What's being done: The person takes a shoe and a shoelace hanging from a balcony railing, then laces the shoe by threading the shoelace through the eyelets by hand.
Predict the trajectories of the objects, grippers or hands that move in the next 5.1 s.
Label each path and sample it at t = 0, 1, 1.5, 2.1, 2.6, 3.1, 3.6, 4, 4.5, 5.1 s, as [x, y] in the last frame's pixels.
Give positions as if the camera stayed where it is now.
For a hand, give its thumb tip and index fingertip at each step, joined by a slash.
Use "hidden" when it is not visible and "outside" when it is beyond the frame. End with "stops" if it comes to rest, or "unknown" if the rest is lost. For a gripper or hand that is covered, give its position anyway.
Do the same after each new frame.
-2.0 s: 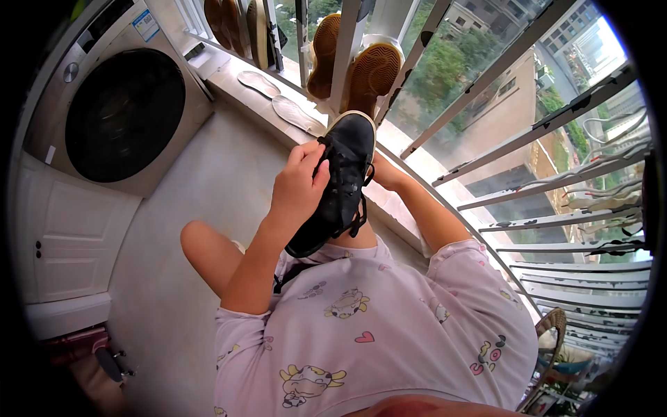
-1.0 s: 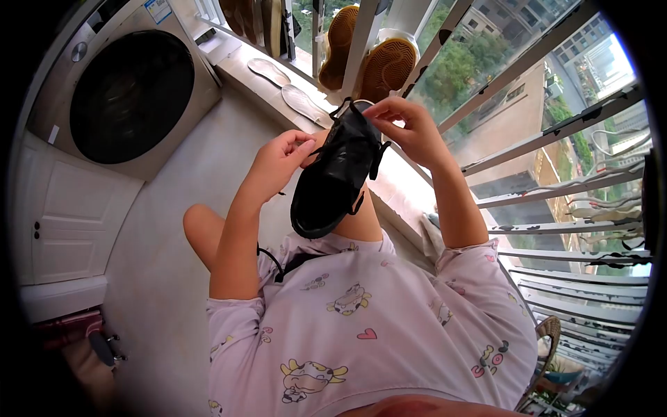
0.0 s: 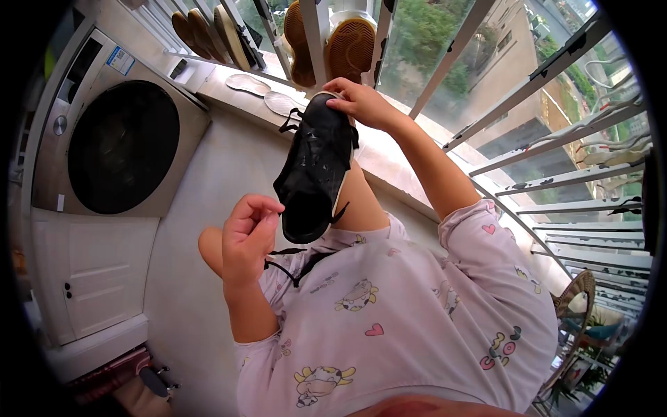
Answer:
black sneaker: [317, 167] [325, 162] [327, 163] [332, 163] [329, 164] [325, 165] [296, 213] [281, 304] [312, 253] [300, 316]
black shoelace: [307, 141] [327, 150] [331, 166] [271, 247] [314, 270] [314, 270] [263, 208] [172, 368] [250, 192] [101, 247]
left hand: [273, 215]/[277, 208] [304, 171]/[303, 174] [326, 174]/[331, 165] [216, 361]/[223, 365] [271, 280]/[292, 261] [305, 197]/[288, 193] [256, 217]/[261, 183] unknown
right hand: [326, 102]/[326, 91] [342, 102]/[340, 89] [341, 106]/[340, 93] [353, 102]/[353, 93] [350, 103]/[350, 94] [353, 196]/[343, 193] [345, 127]/[343, 132] unknown

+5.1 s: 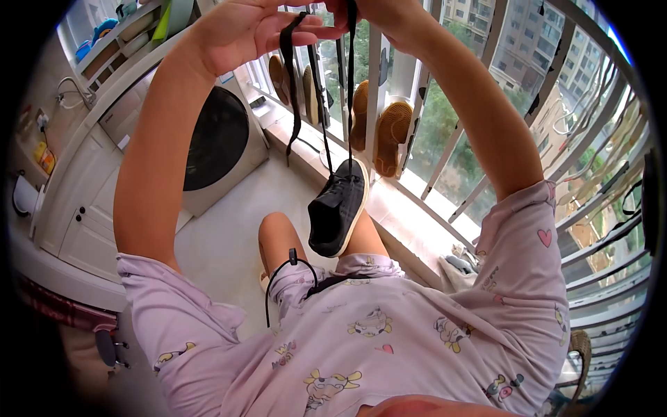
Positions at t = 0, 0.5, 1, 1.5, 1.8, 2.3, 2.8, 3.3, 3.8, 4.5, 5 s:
black sneaker: [339, 206] [344, 188] [344, 203] [349, 203] [350, 203] [347, 204] [334, 209] [335, 211] [345, 208] [348, 204] [353, 210]
black shoelace: [333, 94] [344, 127] [382, 212] [382, 212] [366, 217] [365, 223] [315, 183] [263, 238] [336, 191] [320, 214] [316, 201]
left hand: outside [287, 40]/[308, 43] [336, 196]/[334, 182] [336, 205]/[338, 179] [338, 214]/[341, 186] [337, 216]/[337, 187] [312, 185]/[320, 173] [200, 316]/[211, 321] [337, 192]/[326, 200] [344, 199]/[336, 208] [315, 220]/[309, 226]
right hand: outside [405, 10]/[362, 61] [384, 169]/[378, 176] [363, 181]/[366, 192] [354, 197]/[362, 202] [351, 209]/[363, 213] [345, 224]/[352, 215] [348, 213]/[338, 188] [363, 212]/[351, 193] [362, 210]/[352, 197] [374, 226]/[382, 203]

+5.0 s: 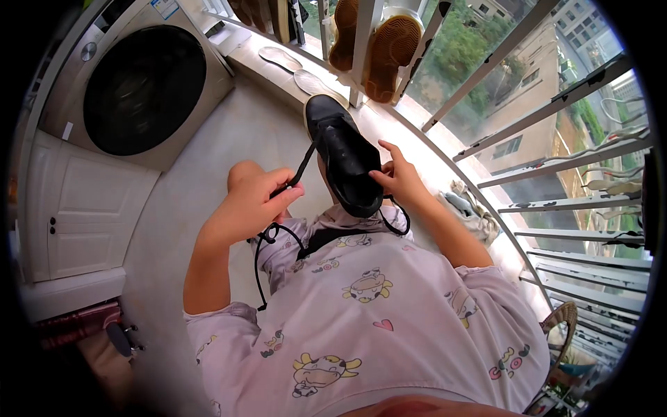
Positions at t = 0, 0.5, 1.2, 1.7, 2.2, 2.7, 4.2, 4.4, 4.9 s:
black sneaker: [344, 155] [330, 199] [346, 263] [346, 359] [359, 413] [338, 335] [324, 176] [328, 176] [302, 184]
black shoelace: [297, 177] [340, 156] hidden hidden hidden hidden [500, 89] [494, 87] [457, 182]
left hand: [297, 192]/[290, 200] [305, 96]/[326, 82] unknown
right hand: [373, 177]/[381, 145] [478, 103]/[489, 127] unknown

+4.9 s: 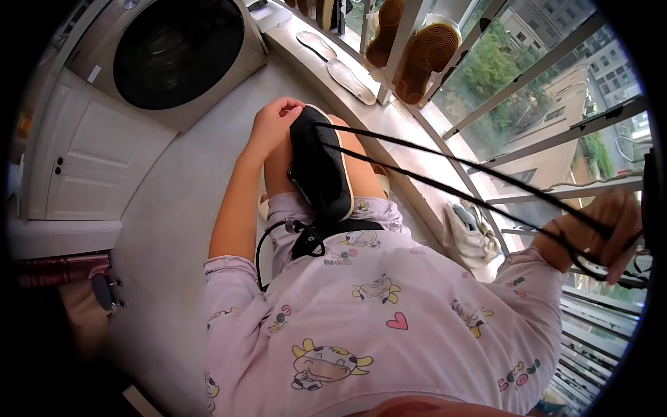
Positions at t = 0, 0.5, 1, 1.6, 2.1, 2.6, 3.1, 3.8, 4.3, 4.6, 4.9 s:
black sneaker: [320, 164] [316, 153] [323, 160] [325, 161] [314, 157] [312, 157] [312, 154] [310, 150] [311, 150] [312, 150] [299, 146]
black shoelace: [474, 182] [468, 192] [537, 111] [530, 186] [363, 213] [363, 213] [320, 164] [315, 167] [330, 175] [322, 165] [309, 140]
left hand: [298, 111]/[301, 109] [314, 128]/[318, 115] [322, 140]/[318, 132] [318, 136]/[317, 133] [289, 144]/[284, 135] [296, 153]/[291, 144] [299, 153]/[295, 142] [298, 154]/[292, 144] [297, 153]/[290, 133] [301, 153]/[301, 146] [305, 149]/[291, 148]
right hand: [610, 278]/[610, 270] [610, 260]/[611, 251] unknown

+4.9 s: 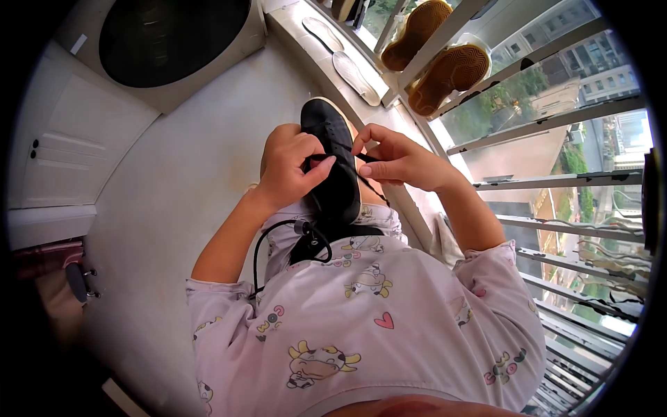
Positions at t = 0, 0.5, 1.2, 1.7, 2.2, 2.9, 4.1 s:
black sneaker: [331, 162] [384, 245] [330, 167] stops

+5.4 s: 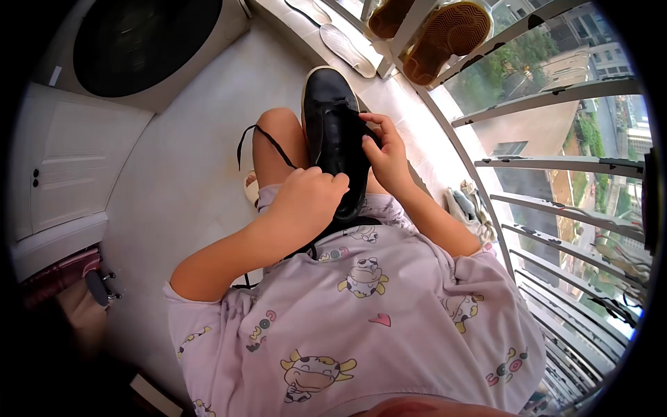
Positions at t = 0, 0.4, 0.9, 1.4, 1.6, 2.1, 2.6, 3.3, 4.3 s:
black sneaker: [336, 141] [338, 140] [323, 140] [335, 142] [341, 144] [365, 165] [360, 166] [350, 170] [323, 146]
black shoelace: [283, 154] [295, 161] [330, 103] [323, 127] [332, 127] [390, 131] [381, 124] [359, 129] [329, 220]
left hand: [343, 193]/[331, 194] [351, 202]/[343, 202] [308, 122]/[282, 120] [309, 139]/[312, 119] [317, 136]/[322, 116] [356, 158]/[368, 136] [353, 155]/[361, 135] [344, 142]/[347, 128] [306, 131]/[309, 118]
right hand: [365, 139]/[363, 118] [371, 145]/[371, 121] [342, 111]/[347, 118] [339, 166]/[348, 164] [350, 165]/[359, 162] [391, 110]/[386, 103] [375, 116]/[374, 114] [361, 116]/[353, 112] [387, 319]/[389, 305]

